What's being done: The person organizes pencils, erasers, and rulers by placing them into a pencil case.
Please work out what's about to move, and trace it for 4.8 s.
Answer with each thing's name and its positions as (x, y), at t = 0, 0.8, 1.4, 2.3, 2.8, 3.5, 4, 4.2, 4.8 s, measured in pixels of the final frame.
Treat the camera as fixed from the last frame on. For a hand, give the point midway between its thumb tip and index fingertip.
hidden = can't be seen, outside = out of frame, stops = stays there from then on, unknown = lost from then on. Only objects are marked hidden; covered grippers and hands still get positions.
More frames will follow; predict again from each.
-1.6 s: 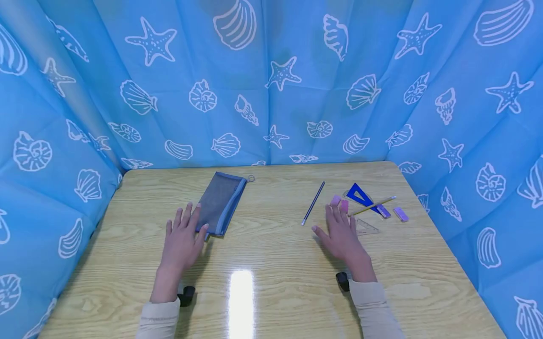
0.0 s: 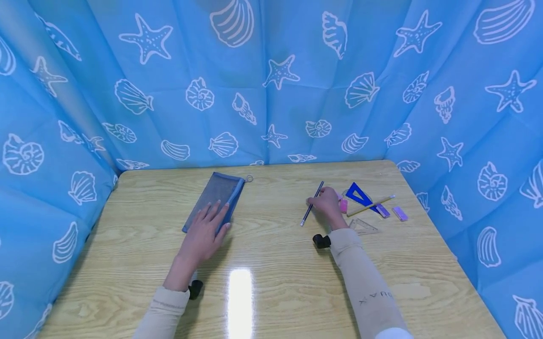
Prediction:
dark blue pencil: (312, 203) (313, 203) (315, 204) (313, 206) (311, 206) (307, 205) (304, 203) (303, 202) (298, 202)
left hand: (235, 213) (234, 214) (237, 217) (239, 212) (234, 208) (232, 204) (227, 200) (226, 198) (223, 197)
right hand: (317, 195) (316, 198) (321, 193) (315, 194) (314, 193) (311, 191) (308, 189) (307, 188) (302, 188)

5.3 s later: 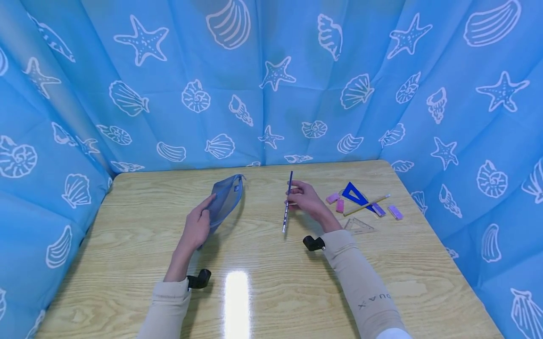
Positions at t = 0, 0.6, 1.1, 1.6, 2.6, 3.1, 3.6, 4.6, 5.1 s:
dark blue pencil: (288, 202) (278, 195) (268, 186) (261, 184) (235, 179) (229, 185) (227, 190) (224, 196) (224, 196)
right hand: (291, 189) (283, 182) (274, 173) (267, 169) (243, 166) (238, 173) (234, 177) (231, 180) (229, 182)

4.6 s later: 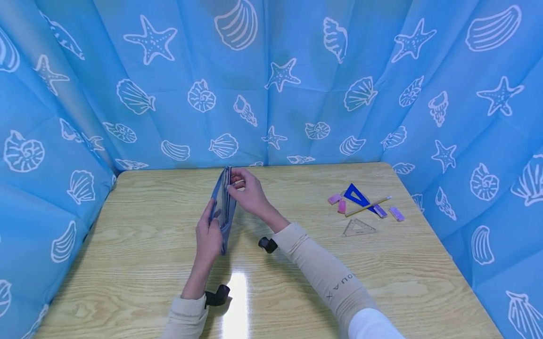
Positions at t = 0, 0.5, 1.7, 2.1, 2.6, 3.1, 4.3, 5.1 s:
dark blue pencil: (228, 195) (228, 195) (226, 199) (222, 198) (215, 197) (216, 198) (218, 197) hidden
left hand: (220, 206) (221, 206) (220, 207) (215, 209) (211, 210) (210, 211) (215, 208) (219, 206)
right hand: (234, 179) (233, 181) (250, 175) (281, 180) (312, 190) (320, 193) (339, 195) (345, 201)

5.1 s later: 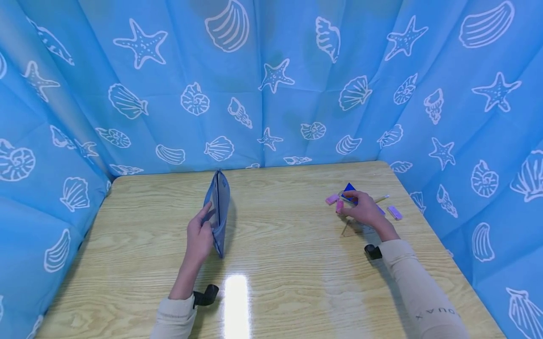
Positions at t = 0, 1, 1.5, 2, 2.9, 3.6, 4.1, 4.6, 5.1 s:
bright pink eraser: (339, 206) (340, 206) (341, 207) (337, 207) (329, 206) (326, 205) (319, 203) (312, 203) (306, 202)
right hand: (343, 201) (340, 205) (341, 206) (338, 206) (331, 207) (327, 206) (321, 205) (314, 204) (308, 203)

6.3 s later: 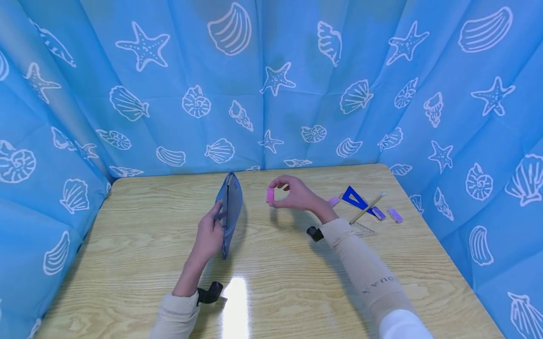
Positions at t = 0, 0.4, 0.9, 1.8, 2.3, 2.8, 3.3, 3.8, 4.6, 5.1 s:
bright pink eraser: (270, 195) (261, 195) (254, 194) (245, 196) (242, 196) (235, 212) (233, 211) (225, 208) (227, 212) (226, 213)
right hand: (274, 195) (266, 196) (258, 195) (251, 196) (248, 196) (251, 191) (265, 194) (297, 202) (329, 199) (336, 198)

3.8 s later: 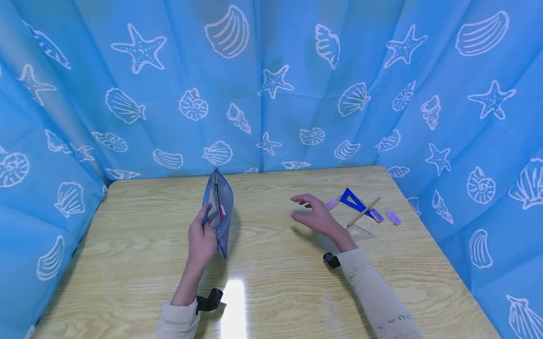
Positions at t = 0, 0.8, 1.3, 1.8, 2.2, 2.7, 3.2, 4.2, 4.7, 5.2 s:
blue mesh pencil case: (219, 211) (219, 215) (218, 216) (220, 216) (221, 216) (220, 216) (224, 216) (230, 216) (233, 217) (235, 218)
light pink eraser: (331, 203) (331, 203) (331, 203) (331, 204) (331, 204) (329, 204) (327, 206) (316, 204) (301, 207) (281, 212)
right hand: (295, 204) (327, 201) (334, 200) (335, 202) (335, 205) (332, 205) (329, 206) (318, 205) (304, 208) (284, 212)

